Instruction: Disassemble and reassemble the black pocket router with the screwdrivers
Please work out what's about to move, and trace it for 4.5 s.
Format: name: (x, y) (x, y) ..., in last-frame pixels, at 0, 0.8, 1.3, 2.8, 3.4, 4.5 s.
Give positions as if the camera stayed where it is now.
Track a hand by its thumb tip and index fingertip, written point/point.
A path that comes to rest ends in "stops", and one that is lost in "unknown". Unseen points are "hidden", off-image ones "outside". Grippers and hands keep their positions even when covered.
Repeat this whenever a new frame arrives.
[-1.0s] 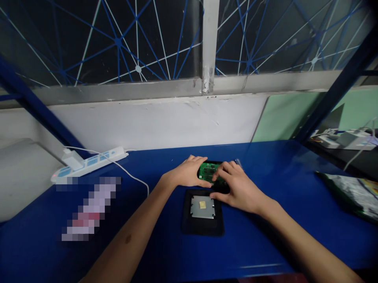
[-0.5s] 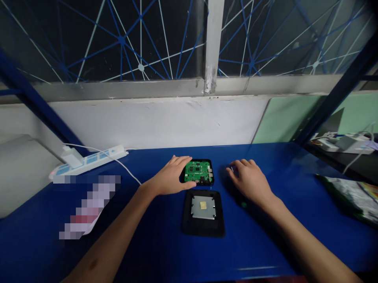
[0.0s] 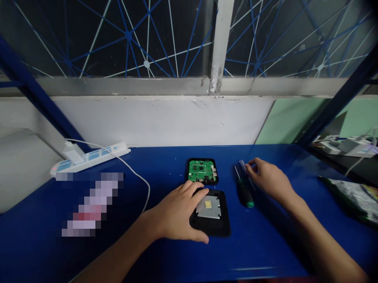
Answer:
small clear-handled screwdriver: (245, 171) (250, 161) (231, 172) (231, 178) stops
left hand: (210, 245)/(211, 191) (218, 246)/(213, 188) (219, 242)/(213, 187) stops
right hand: (246, 165)/(249, 169) (246, 153)/(246, 145) (229, 169)/(233, 153) (227, 174)/(228, 167) (223, 176)/(222, 161) (234, 169)/(229, 155)

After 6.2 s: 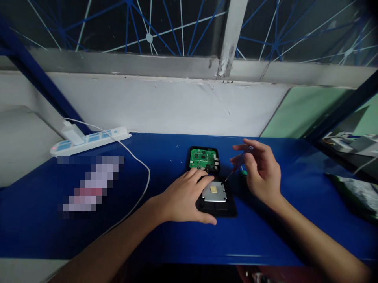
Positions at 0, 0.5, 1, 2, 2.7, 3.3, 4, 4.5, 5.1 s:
black router half with green circuit board: (204, 159) (204, 159) (204, 158) (176, 184) (167, 188) stops
left hand: (218, 228)/(217, 178) (218, 228)/(216, 179) (213, 187)/(211, 165) (173, 209)/(186, 160) (210, 228)/(211, 176) (208, 225)/(211, 175) (210, 223)/(214, 176) (214, 223)/(216, 179) (212, 222)/(217, 179)
right hand: (245, 156)/(244, 142) (240, 159)/(238, 146) (239, 159)/(237, 146) (238, 160)/(235, 147) (240, 161)/(237, 147) (239, 161)/(236, 147) (237, 160)/(234, 150) (242, 156)/(238, 142) (234, 159)/(234, 148)

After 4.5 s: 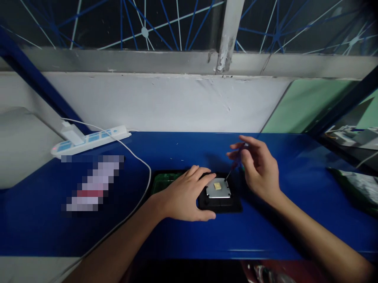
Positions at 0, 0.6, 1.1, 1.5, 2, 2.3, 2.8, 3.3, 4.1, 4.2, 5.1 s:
small clear-handled screwdriver: (235, 161) (237, 163) (238, 162) (236, 163) (235, 158) (229, 157) (244, 163) (238, 170) stops
left hand: (215, 219)/(217, 175) (213, 218)/(218, 176) (213, 219)/(218, 177) (213, 219)/(218, 177) (217, 208)/(215, 170) (213, 170)/(210, 169) (213, 169)/(210, 164) (223, 224)/(219, 182) (222, 225)/(219, 183) (222, 225)/(220, 181) (219, 218)/(218, 178)
right hand: (242, 152)/(239, 138) (234, 156)/(234, 145) (234, 156)/(234, 144) (238, 154)/(234, 146) (240, 150)/(241, 141) (234, 151)/(238, 147) (239, 154)/(245, 142) (233, 162)/(238, 152) (234, 161)/(239, 153) (234, 162)/(240, 154) (234, 165)/(237, 159)

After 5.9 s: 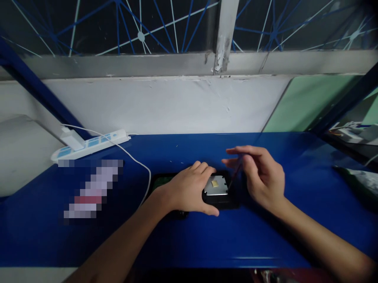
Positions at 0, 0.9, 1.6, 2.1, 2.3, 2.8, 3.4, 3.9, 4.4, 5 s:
right hand: (243, 159)/(236, 149) (233, 164)/(233, 152) (235, 165)/(232, 152) (230, 169)/(231, 159) (232, 167)/(235, 162) (243, 166)/(233, 159) (246, 165)/(237, 157) (233, 166)/(238, 155) (234, 169)/(240, 157) (238, 169)/(239, 162)

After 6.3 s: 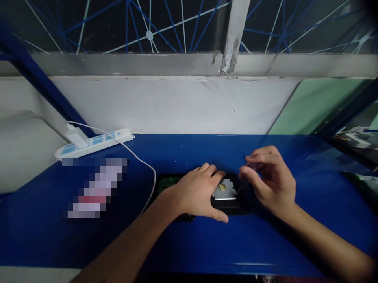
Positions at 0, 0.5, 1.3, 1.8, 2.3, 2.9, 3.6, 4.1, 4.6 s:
small clear-handled screwdriver: (245, 175) (245, 175) (242, 159) (241, 156) (250, 161) (226, 174) (223, 173) stops
left hand: (228, 225)/(226, 179) (228, 225)/(227, 179) (218, 171)/(217, 163) (218, 176)/(222, 169) (227, 203)/(221, 176) (227, 230)/(224, 181) (226, 231)/(223, 185) (226, 230)/(223, 183) (225, 228)/(224, 182)
right hand: (241, 170)/(246, 160) (242, 170)/(243, 155) (251, 152)/(254, 147) (249, 154)/(253, 149) (252, 153)/(257, 141) (227, 165)/(231, 151) (221, 170)/(225, 157) (222, 169)/(223, 156) (217, 172)/(217, 160)

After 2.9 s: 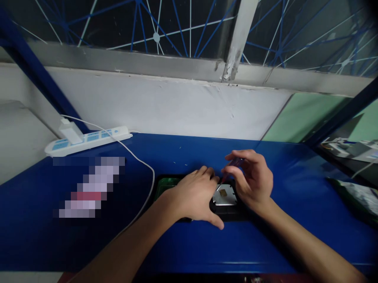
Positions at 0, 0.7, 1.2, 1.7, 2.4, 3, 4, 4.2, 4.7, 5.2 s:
right hand: (227, 168)/(232, 155) (221, 173)/(226, 160) (222, 172)/(225, 159) (217, 174)/(219, 163) (217, 180)/(219, 166) (222, 175)/(222, 163) (222, 176)/(222, 163) (229, 176)/(221, 162) (217, 179)/(219, 163) (227, 175)/(220, 161)

